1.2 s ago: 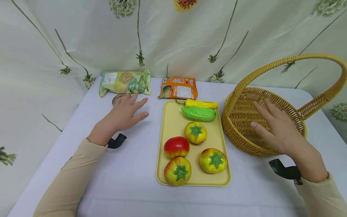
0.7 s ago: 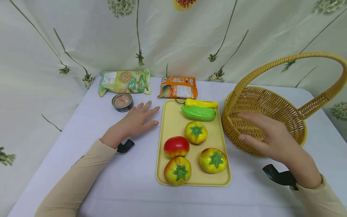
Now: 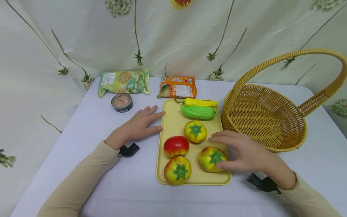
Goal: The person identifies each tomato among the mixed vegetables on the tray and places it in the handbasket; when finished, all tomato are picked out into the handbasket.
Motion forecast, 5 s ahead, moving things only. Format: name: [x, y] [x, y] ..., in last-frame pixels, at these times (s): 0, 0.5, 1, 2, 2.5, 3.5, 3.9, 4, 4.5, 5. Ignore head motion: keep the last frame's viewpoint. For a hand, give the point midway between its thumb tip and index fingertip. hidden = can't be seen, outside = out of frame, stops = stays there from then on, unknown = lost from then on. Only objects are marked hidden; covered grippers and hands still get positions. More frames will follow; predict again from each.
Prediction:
yellow-red tomato with green calyx: [213, 160] [212, 160] [212, 160] [212, 158] [211, 157] [240, 130] [248, 120] [248, 119] [248, 117] [244, 121]
right hand: [205, 153] [200, 161] [199, 161] [199, 160] [199, 159] [230, 130] [238, 118] [239, 115] [238, 113] [237, 120]

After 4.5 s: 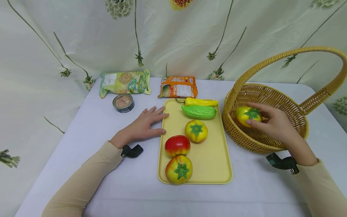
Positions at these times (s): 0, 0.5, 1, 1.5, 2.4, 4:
yellow-red tomato with green calyx: [249, 116] [245, 120] [244, 121] [243, 119] stops
right hand: [239, 113] [237, 119] [236, 120] [237, 119] [235, 116] [239, 112]

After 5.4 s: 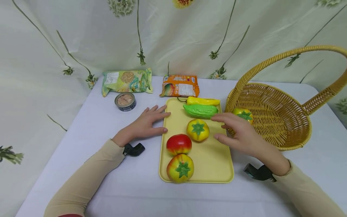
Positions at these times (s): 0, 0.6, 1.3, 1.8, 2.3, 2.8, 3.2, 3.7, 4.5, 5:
yellow-red tomato with green calyx: [198, 130] [198, 130] [198, 130] [199, 130] [223, 123] [258, 114] [266, 112] [265, 114] [265, 119] [265, 120]
right hand: [206, 128] [192, 127] [189, 131] [190, 131] [216, 125] [250, 115] [258, 111] [257, 113] [254, 117] [254, 117]

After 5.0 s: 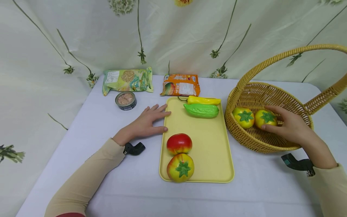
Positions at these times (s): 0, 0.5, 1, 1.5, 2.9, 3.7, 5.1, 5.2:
red-bottomed yellow tomato with green calyx: [179, 144] [179, 144] [179, 144] [179, 144] [179, 144] [179, 144] [181, 137] [181, 136]
right hand: [255, 116] [256, 115] [257, 113] [259, 109] [183, 136] [175, 138] [172, 134] [171, 134]

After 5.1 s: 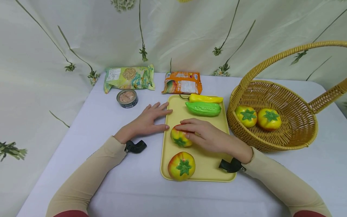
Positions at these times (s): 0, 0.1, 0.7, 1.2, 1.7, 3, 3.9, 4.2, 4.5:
red-bottomed yellow tomato with green calyx: [183, 136] [183, 134] [184, 131] [185, 131] [186, 132] [190, 127] [226, 120] [248, 121] [267, 120]
right hand: [173, 132] [173, 132] [175, 134] [175, 132] [174, 133] [179, 127] [213, 121] [235, 123] [254, 120]

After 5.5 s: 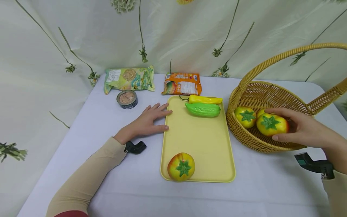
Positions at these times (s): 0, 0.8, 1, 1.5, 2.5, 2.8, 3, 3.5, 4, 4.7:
red-bottomed yellow tomato with green calyx: [272, 125] [267, 129] [266, 129] [260, 130] [260, 127] [257, 126] [255, 125] [252, 125] [250, 124] [248, 124]
right hand: [261, 125] [256, 129] [255, 129] [249, 131] [249, 127] [246, 127] [244, 125] [242, 125] [244, 125] [246, 124]

